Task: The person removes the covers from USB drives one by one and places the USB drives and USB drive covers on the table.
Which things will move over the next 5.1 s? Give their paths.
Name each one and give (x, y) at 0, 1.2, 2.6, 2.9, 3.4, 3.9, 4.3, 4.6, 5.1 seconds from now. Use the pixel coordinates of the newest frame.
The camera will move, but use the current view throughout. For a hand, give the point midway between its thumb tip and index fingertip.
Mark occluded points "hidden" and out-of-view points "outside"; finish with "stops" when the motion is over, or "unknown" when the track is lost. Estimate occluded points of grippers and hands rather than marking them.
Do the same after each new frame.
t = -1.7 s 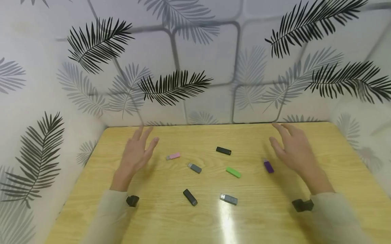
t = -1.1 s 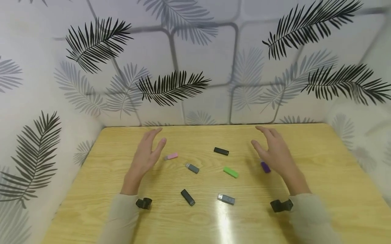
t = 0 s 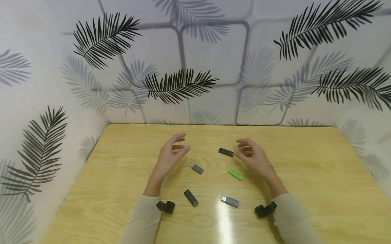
black USB cap: (221, 150) (220, 152) (213, 155) (214, 155) (215, 154) (215, 154) (216, 156) stops
left hand: (190, 139) (208, 153) (216, 153) (216, 153) (217, 152) (217, 153) (218, 156) stops
right hand: (234, 145) (227, 153) (224, 156) (225, 155) (226, 154) (226, 155) (227, 158) stops

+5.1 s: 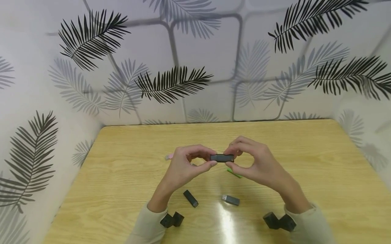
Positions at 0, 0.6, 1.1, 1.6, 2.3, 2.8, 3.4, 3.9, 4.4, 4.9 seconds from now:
black USB drive: (224, 158) (232, 153) (237, 148) (236, 145) (233, 139) (231, 135) (226, 133) (224, 134) stops
black USB cap: (213, 158) (199, 150) (196, 146) (199, 146) (200, 141) (204, 134) (205, 133) stops
left hand: (215, 157) (204, 151) (198, 146) (200, 145) (202, 140) (205, 133) (207, 132) stops
right hand: (225, 158) (233, 155) (237, 149) (236, 146) (233, 140) (230, 135) (226, 132) (224, 133) stops

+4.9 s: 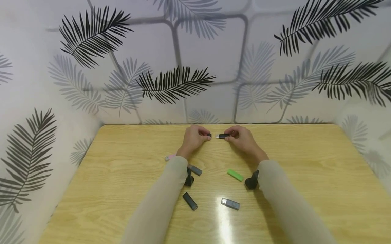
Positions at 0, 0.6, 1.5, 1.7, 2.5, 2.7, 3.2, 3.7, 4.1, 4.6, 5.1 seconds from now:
left hand: (210, 134) (210, 134) (206, 135) (206, 137) (195, 142) (190, 143) (180, 146) (178, 154) stops
right hand: (224, 135) (224, 135) (230, 132) (231, 133) (231, 139) (230, 141) (223, 144) (218, 146) (215, 149) (211, 152) (210, 153)

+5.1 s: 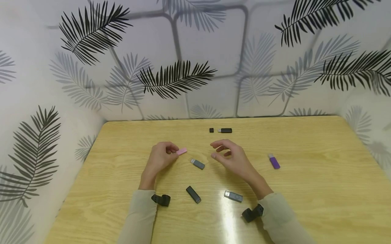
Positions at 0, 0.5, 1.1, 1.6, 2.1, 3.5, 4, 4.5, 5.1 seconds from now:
pink USB drive: (181, 152) (187, 150) (199, 154) (209, 156) (212, 152) (216, 151) (215, 152) (216, 152) (230, 144)
clear USB cap: hidden hidden hidden (203, 157) (205, 153) (208, 151) (208, 152) (208, 152) (196, 146)
left hand: (182, 150) (189, 149) (198, 153) (205, 154) (207, 151) (210, 150) (210, 150) (207, 149) (198, 145)
right hand: (211, 148) (210, 150) (206, 154) (209, 154) (213, 150) (216, 151) (216, 151) (218, 150) (230, 144)

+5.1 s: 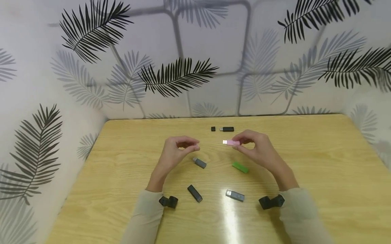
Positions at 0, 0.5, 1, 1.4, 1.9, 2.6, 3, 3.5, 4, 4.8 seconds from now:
pink USB drive: (232, 142) (234, 143) (232, 140) (230, 136) stops
clear USB cap: (198, 145) (199, 147) (200, 144) (203, 138) (210, 137) stops
left hand: (200, 144) (201, 145) (202, 142) (204, 136) (211, 135) (213, 134) (213, 134) (210, 135) (211, 135) (220, 141)
right hand: (231, 143) (233, 142) (231, 139) (230, 136) (228, 134) (228, 135) (229, 135) (234, 130) (239, 134) (253, 140)

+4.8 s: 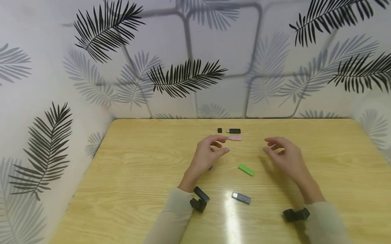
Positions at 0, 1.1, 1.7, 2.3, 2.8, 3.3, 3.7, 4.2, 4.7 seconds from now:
purple USB drive with clear cap: hidden (283, 162) (281, 165) (268, 164) (265, 164) (261, 165) (254, 161) (245, 156) (238, 152)
left hand: (227, 142) (244, 151) (253, 158) (256, 160) (255, 160) (251, 161) (245, 157) (237, 153) (230, 149)
right hand: (260, 143) (275, 158) (273, 163) (262, 163) (260, 164) (257, 164) (251, 160) (243, 154) (235, 150)

